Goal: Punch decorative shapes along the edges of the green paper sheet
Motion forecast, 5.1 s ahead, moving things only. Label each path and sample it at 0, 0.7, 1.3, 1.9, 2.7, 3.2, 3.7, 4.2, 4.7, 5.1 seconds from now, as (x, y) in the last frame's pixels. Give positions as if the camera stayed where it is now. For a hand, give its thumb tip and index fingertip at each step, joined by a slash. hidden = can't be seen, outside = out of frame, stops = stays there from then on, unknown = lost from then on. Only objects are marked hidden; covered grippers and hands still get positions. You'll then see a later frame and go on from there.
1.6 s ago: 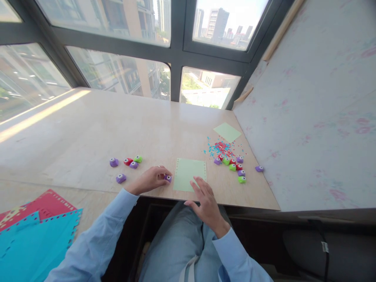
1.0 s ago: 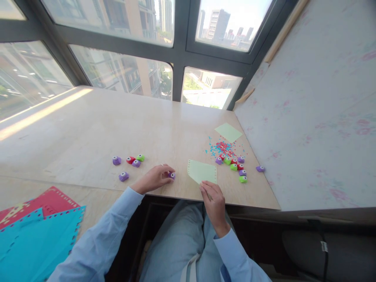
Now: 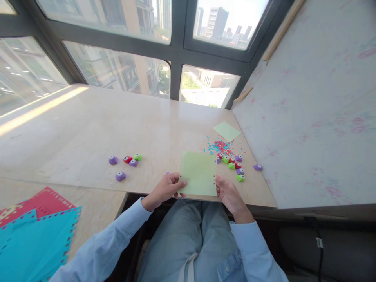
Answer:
light green paper sheet with punched edges: (198, 174) (192, 169) (197, 164) (197, 162) (196, 162) (197, 163) (196, 162) (192, 165) stops
small purple craft punch: (168, 173) (171, 175) (177, 168) stops
left hand: (191, 182)/(190, 185) (170, 176)/(174, 174) (176, 171)/(178, 166) (175, 171)/(178, 166) (175, 171)/(178, 166) (175, 172)/(178, 166) (175, 171)/(178, 166) (176, 172)/(178, 166) (176, 172)/(179, 166) (177, 174)/(180, 169)
right hand: (215, 178)/(208, 176) (203, 171)/(202, 173) (207, 167)/(205, 167) (207, 166)/(206, 167) (207, 166)/(206, 168) (208, 167)/(206, 167) (206, 167)/(205, 167) (203, 169)/(201, 169) (203, 164)/(201, 166) (204, 163)/(202, 165)

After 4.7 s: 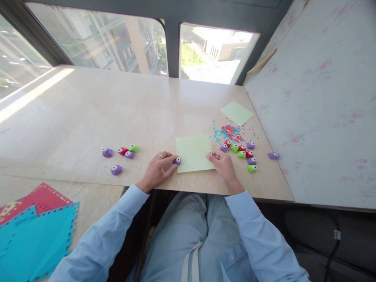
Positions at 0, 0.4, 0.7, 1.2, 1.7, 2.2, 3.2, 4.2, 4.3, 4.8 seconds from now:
left hand: (176, 164)/(179, 157) (177, 166)/(180, 160) (176, 165)/(179, 158) (177, 165)/(180, 160) (177, 166)/(180, 160) (177, 167)/(180, 161) (177, 166)/(180, 160) (176, 166)/(178, 157) (173, 160)/(174, 154) (179, 160)/(168, 170)

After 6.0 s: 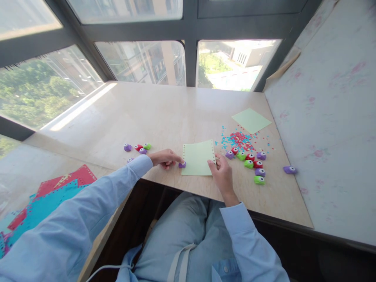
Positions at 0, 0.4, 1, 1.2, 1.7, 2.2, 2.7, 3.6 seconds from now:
small purple craft punch: (182, 164) (182, 164) (182, 165) (183, 165) (183, 165) (183, 165) (183, 165) (156, 153)
left hand: (185, 163)/(176, 165) (184, 161)/(175, 165) (186, 164)/(178, 166) (187, 165)/(178, 165) (183, 168)/(180, 159) (186, 166)/(185, 160) (184, 169)/(177, 156) (159, 150)/(152, 147)

